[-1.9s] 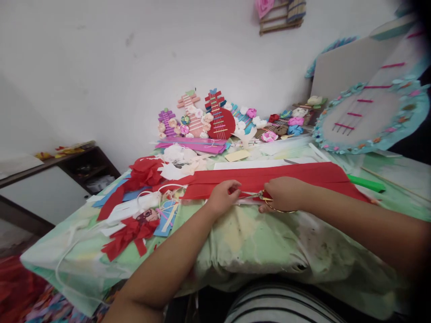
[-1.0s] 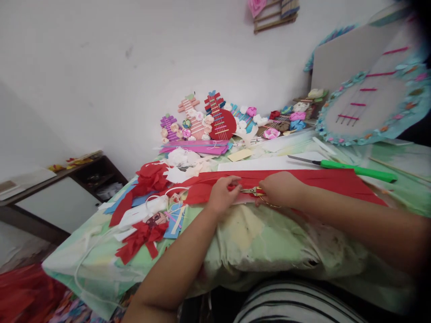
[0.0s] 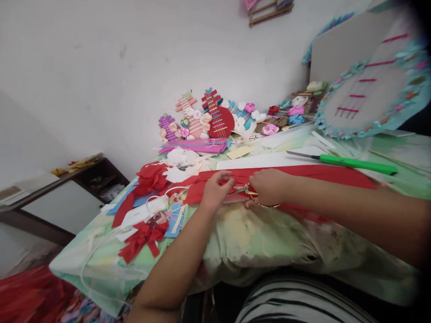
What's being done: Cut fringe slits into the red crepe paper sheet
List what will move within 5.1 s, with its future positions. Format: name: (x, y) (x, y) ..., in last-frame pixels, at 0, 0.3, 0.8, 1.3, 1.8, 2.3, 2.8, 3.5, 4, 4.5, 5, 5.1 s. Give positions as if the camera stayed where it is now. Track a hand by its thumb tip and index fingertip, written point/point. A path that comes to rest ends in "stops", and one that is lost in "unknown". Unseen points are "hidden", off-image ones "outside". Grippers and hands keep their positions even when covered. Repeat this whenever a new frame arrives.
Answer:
red crepe paper sheet: (286, 181) (283, 179) (282, 188) (273, 175) (279, 169) (277, 183) (273, 188) (275, 190) (272, 185) (282, 184) stops
gold-handled scissors: (247, 188) (249, 189) (284, 158) (267, 155) (256, 158) (253, 165) (246, 181) (242, 177) (242, 148) (246, 173) (253, 157) (269, 156)
left hand: (232, 179)/(231, 174) (228, 177)/(226, 172) (186, 171)/(182, 161) (201, 178)/(198, 175) (241, 178)/(235, 170) (255, 218)/(242, 194) (249, 208)/(239, 193) (250, 212)/(242, 197) (249, 218)/(245, 198) (252, 220)/(247, 199) (252, 220)/(246, 198) (244, 212)/(238, 193)
right hand: (244, 206)/(257, 192) (249, 203)/(263, 193) (282, 171)/(291, 168) (275, 156)/(274, 158) (257, 165)/(259, 160) (255, 177)/(257, 171) (252, 180)/(252, 181) (249, 179)/(249, 180) (248, 155)/(249, 153) (244, 182)/(251, 183) (249, 163)/(252, 161) (267, 166)/(270, 160)

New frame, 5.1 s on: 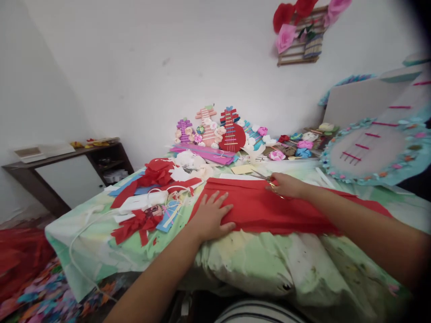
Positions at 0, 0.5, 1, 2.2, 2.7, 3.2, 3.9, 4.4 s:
red crepe paper sheet: (276, 210) (274, 206) (272, 202) (289, 200) (302, 204) (282, 206) (287, 211) (290, 211)
gold-handled scissors: (270, 179) (298, 182) (273, 176) (300, 218) hidden hidden (264, 187) (269, 187)
left hand: (234, 225)/(233, 207) (239, 189)/(238, 185) (238, 184)/(237, 178) (233, 213)/(231, 210) (246, 224)/(247, 223) (249, 232)/(250, 234) (242, 213)/(241, 211) (235, 213)/(230, 213)
right hand: (267, 188)/(270, 184) (289, 186)/(301, 192) (270, 180)/(276, 181) (299, 232)/(309, 231) unknown

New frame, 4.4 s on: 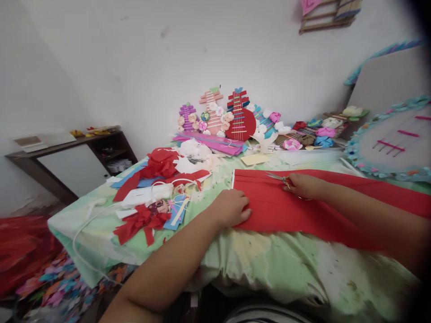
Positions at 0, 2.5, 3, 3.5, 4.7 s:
red crepe paper sheet: (313, 209) (339, 216) stops
gold-handled scissors: (286, 180) (328, 304) (339, 281) (313, 193) outside
left hand: (250, 210)/(243, 210) outside/(350, 314) outside (363, 313)/(327, 282) (359, 247)/(341, 227)

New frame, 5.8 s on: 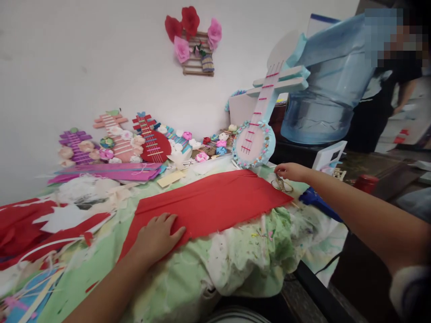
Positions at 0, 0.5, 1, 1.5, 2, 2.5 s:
red crepe paper sheet: (207, 203) (199, 205) (198, 206) stops
left hand: (181, 227)/(174, 218) (178, 228)/(173, 221) (176, 229)/(170, 220) (176, 233)/(170, 221) (173, 235)/(167, 222) (173, 235)/(167, 222)
right hand: (276, 174)/(274, 176) (262, 188)/(258, 180) (230, 199)/(230, 183) (227, 212)/(226, 194) (231, 193)/(233, 180) (249, 187)/(251, 185)

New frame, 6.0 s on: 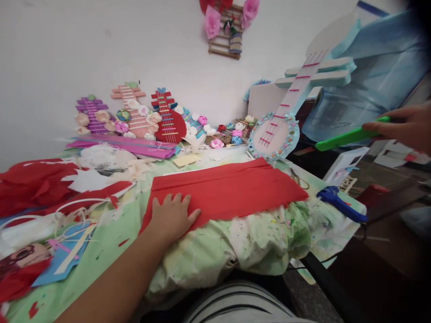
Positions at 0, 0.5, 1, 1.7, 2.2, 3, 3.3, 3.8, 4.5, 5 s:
green utility knife: hidden hidden (249, 209) (248, 237) (242, 241) (241, 261) (238, 257) (234, 245) (263, 211) (211, 147)
left hand: (197, 209)/(189, 196) (264, 194)/(265, 204) (249, 204)/(249, 216) (246, 227)/(252, 238) (232, 229)/(243, 238) (232, 240)/(241, 254) (225, 232)/(243, 255) (220, 218)/(230, 230) (243, 217)/(248, 224) (191, 229)/(181, 208)

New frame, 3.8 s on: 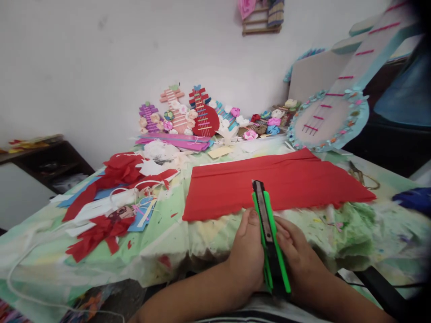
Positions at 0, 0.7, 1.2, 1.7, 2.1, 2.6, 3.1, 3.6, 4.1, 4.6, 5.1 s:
red crepe paper sheet: (269, 182) (269, 182) (255, 186) (247, 186) (243, 186) (240, 187) (237, 187) (234, 187) (234, 188) stops
green utility knife: (269, 235) (305, 206) (245, 138) (224, 154) (215, 155) (217, 153) (216, 156) stops
left hand: (254, 207)/(264, 221) (279, 209)/(285, 217) (225, 214)/(216, 195) (236, 213)/(227, 193) (230, 212)/(226, 193) (229, 212)/(225, 193) unknown
right hand: (271, 258)/(264, 232) (274, 193)/(272, 182) (227, 136)/(227, 141) (211, 161)/(212, 162) (201, 164)/(203, 163) (198, 167)/(201, 167) (198, 173)/(199, 172) (197, 175)/(198, 175) (196, 176)/(201, 177) stops

